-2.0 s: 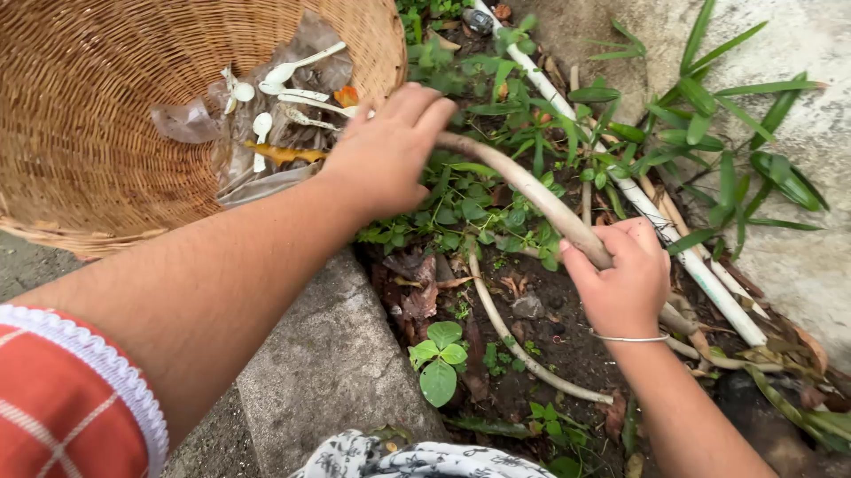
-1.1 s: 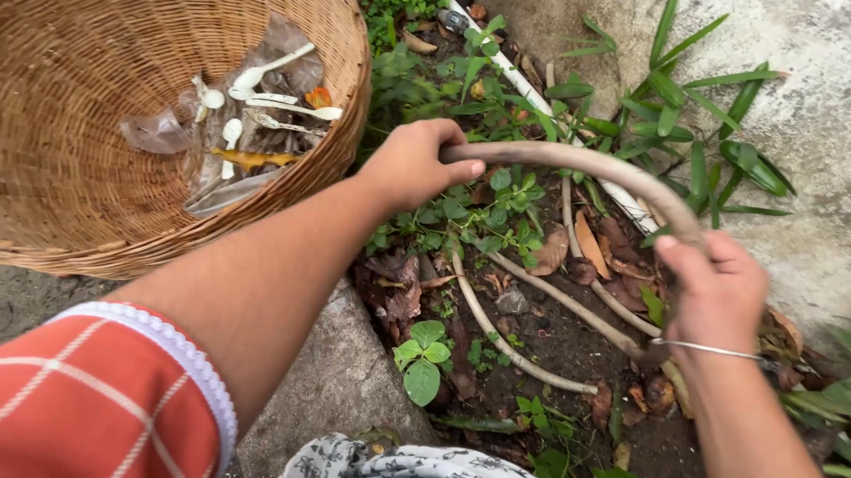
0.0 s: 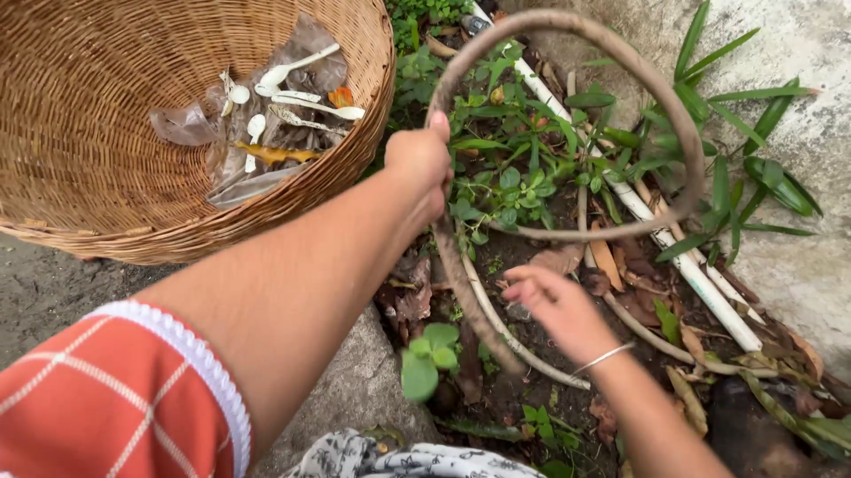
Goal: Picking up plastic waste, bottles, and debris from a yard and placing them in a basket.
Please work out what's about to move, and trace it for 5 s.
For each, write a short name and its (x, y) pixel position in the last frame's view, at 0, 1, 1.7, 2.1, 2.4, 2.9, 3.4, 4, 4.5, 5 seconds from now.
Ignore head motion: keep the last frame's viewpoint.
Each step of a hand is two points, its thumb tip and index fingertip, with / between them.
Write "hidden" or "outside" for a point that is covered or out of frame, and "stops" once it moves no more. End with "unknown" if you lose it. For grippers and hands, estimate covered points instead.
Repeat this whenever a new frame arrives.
dirty beige hose: (592, 80) (515, 143) (568, 191) (576, 181) (524, 218) (489, 245) (446, 307) (524, 178) (491, 169) (538, 176)
left hand: (445, 113)/(451, 143) (444, 239)/(443, 251) (437, 264)/(428, 250) (503, 267)/(486, 255) (469, 188)/(450, 155) (479, 246)/(487, 194) (481, 259)/(477, 250) (465, 145)/(460, 125) (443, 166)/(441, 136) (459, 146)/(455, 116)
right hand: (523, 288)/(511, 283) (603, 214)/(671, 166) (588, 265)/(577, 223) (610, 259)/(640, 244) (599, 265)/(613, 219) (547, 217)/(530, 203) (515, 239)/(503, 195) (613, 241)/(573, 244) (572, 228)/(618, 202) (609, 232)/(592, 237)

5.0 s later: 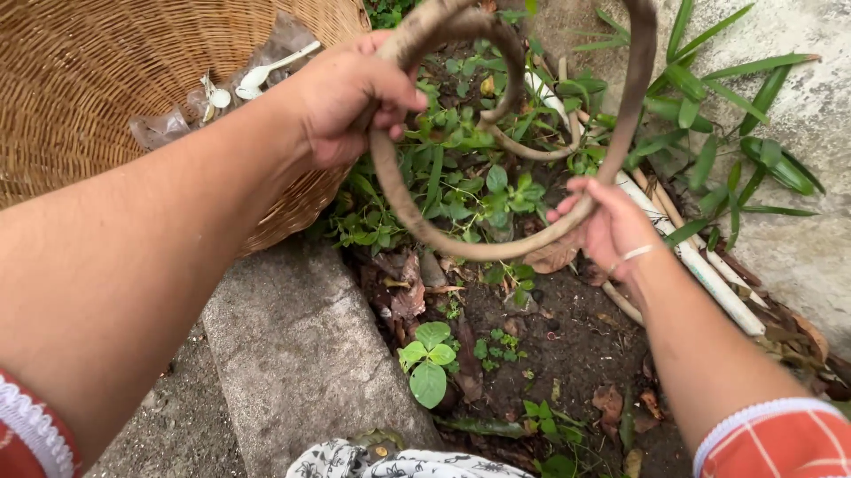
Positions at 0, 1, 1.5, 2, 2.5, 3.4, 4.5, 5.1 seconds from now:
dirty beige hose: (512, 126) (491, 187) (485, 180) (491, 160) (487, 133) (423, 90) (509, 162) (473, 157)
left hand: (421, 97)/(414, 63) (426, 199)/(447, 164) (456, 187)/(484, 165) (411, 171)/(434, 144) (369, 99)/(352, 76) (260, 30)/(242, 19) (422, 158)/(400, 141) (448, 194)/(435, 165)
right hand: (591, 182)/(574, 188) (552, 202)/(606, 119) (508, 180)/(491, 152) (574, 115)/(555, 167) (645, 133)/(620, 173) (582, 225)/(596, 244) (597, 157)/(583, 178) (545, 136)/(534, 153)

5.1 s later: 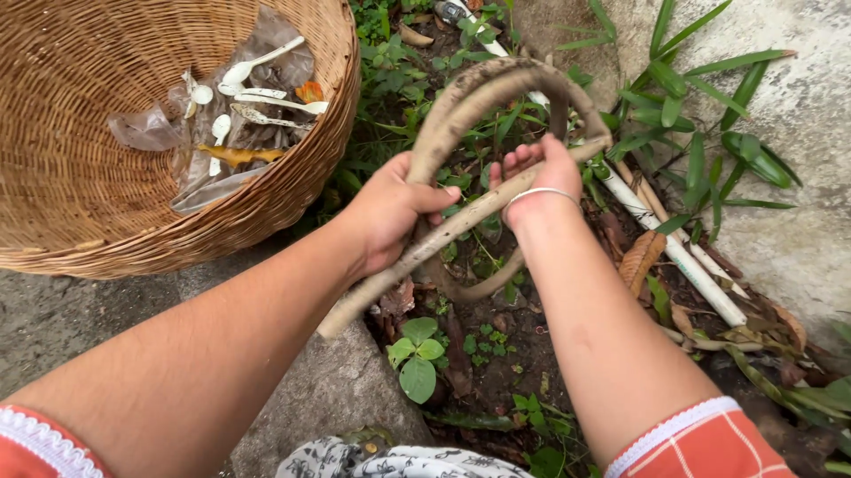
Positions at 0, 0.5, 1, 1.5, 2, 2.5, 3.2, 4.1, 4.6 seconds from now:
dirty beige hose: (479, 159) (462, 116) (167, 85) (97, 198) (109, 216) (102, 216) (18, 313) stops
round wicker basket: (153, 114) (153, 114) (153, 114) (153, 114) (153, 114) (153, 114) outside outside outside
left hand: (456, 194)/(443, 166) (433, 187)/(423, 135) outside/(11, 15) (23, 198)/(49, 221) (73, 233)/(137, 247) (99, 242)/(106, 229) (240, 211)/(237, 174) (240, 212)/(226, 191) (254, 224)/(227, 195)
right hand: (549, 136)/(540, 153) (549, 70)/(504, 90) (372, 36)/(371, 33) (181, 205)/(186, 184) (191, 270)/(175, 239) (205, 257)/(187, 210) (507, 254)/(518, 249) (434, 265)/(434, 225) (484, 313)/(476, 297)

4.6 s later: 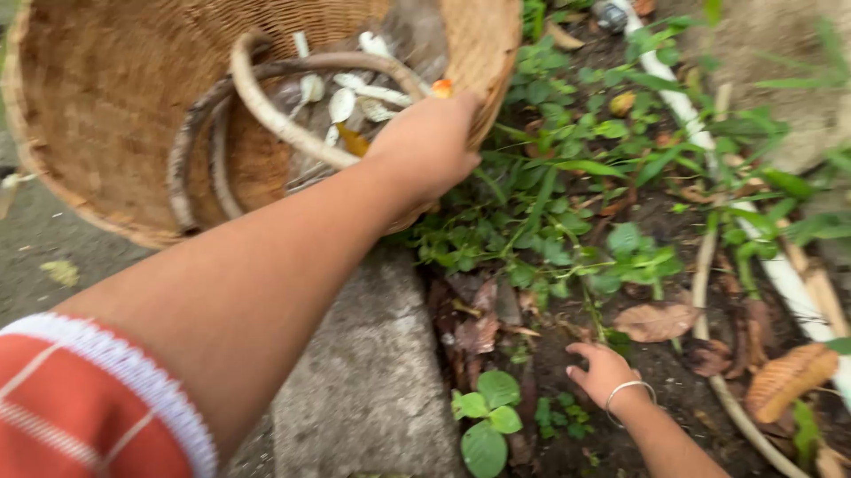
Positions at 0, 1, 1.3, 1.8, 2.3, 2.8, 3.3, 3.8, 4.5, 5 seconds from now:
round wicker basket: (263, 90) (329, 96) (332, 83) (440, 98) (472, 77) (441, 27) outside outside outside outside
left hand: (474, 159)/(470, 112) (504, 178)/(502, 138) (491, 171)/(489, 129) (499, 172)/(505, 125) (523, 188)/(506, 136) (505, 137)/(498, 118) (456, 77)/(451, 21) (479, 145)/(461, 83) (535, 109)/(493, 85) (523, 77)/(501, 47)
right hand: (570, 372)/(570, 349) (611, 395)/(629, 372) (605, 401)/(629, 395) (595, 451)/(600, 452) outside (605, 404)/(608, 403) (672, 280)/(672, 280) (706, 232)/(701, 232) (719, 245)/(718, 248) (729, 263)/(737, 266)

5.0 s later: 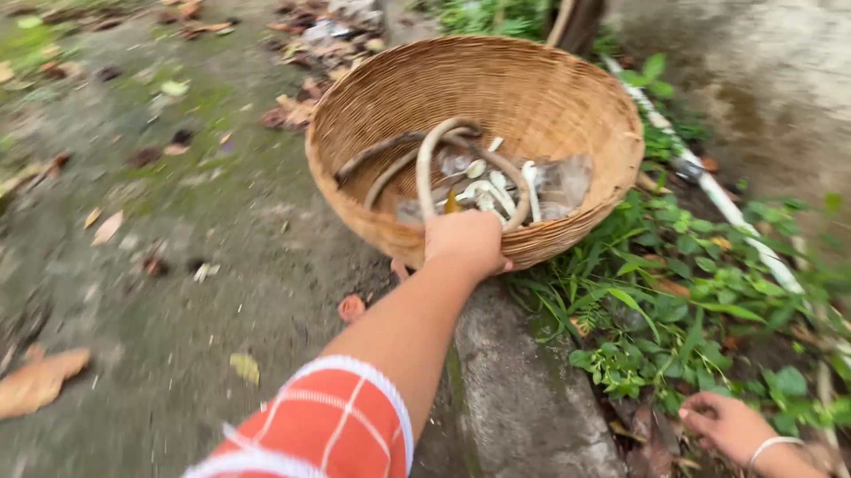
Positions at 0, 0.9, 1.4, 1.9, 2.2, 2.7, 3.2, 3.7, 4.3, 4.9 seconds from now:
round wicker basket: (475, 151) (483, 182) (519, 187) (502, 192) (483, 194) (489, 202) (489, 205) (472, 203) (475, 200) (487, 196)
clear plastic wrapper: hidden hidden hidden hidden hidden (732, 239) (525, 247) stops
left hand: (509, 269)/(490, 241) (526, 302)/(524, 250) (540, 316)/(518, 293) (548, 316)/(528, 300) (543, 315)/(520, 297) (550, 312)/(525, 294) (547, 308)/(525, 286) (542, 319)/(520, 302) (541, 308)/(520, 291) (550, 312)/(521, 292)
right hand: (679, 413)/(685, 414) (678, 370)/(674, 364) (673, 392)/(670, 358) (619, 338)/(612, 322) (627, 347)/(613, 333) (710, 249)/(715, 246) (644, 242)/(643, 234) (579, 397)/(566, 390) (697, 446)/(671, 411) (601, 380)/(588, 368)

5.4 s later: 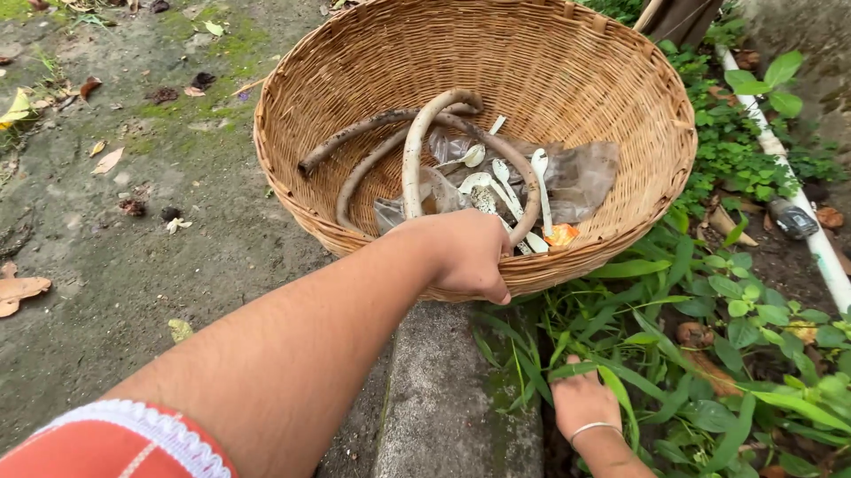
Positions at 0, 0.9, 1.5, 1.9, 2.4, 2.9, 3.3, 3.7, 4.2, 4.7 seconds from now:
round wicker basket: (475, 138) (494, 141) (457, 144) (442, 142) (426, 126) (442, 132) (439, 138) (427, 133) (423, 123) (427, 120)
muddy gray plastic scrap: hidden hidden outside outside outside outside (759, 195) (440, 159) stops
left hand: (500, 304)/(489, 273) (512, 296)/(506, 265) (488, 299)/(483, 271) (481, 291)/(474, 264) (479, 291)/(479, 259) (486, 299)/(481, 271) (487, 300)/(478, 273) (480, 295)/(473, 265) (478, 289)/(466, 260) (484, 288)/(470, 261)
right hand: (568, 397)/(559, 385) (688, 461)/(688, 434) outside outside outside outside (775, 215)/(790, 189) (665, 293)/(669, 297) outside outside

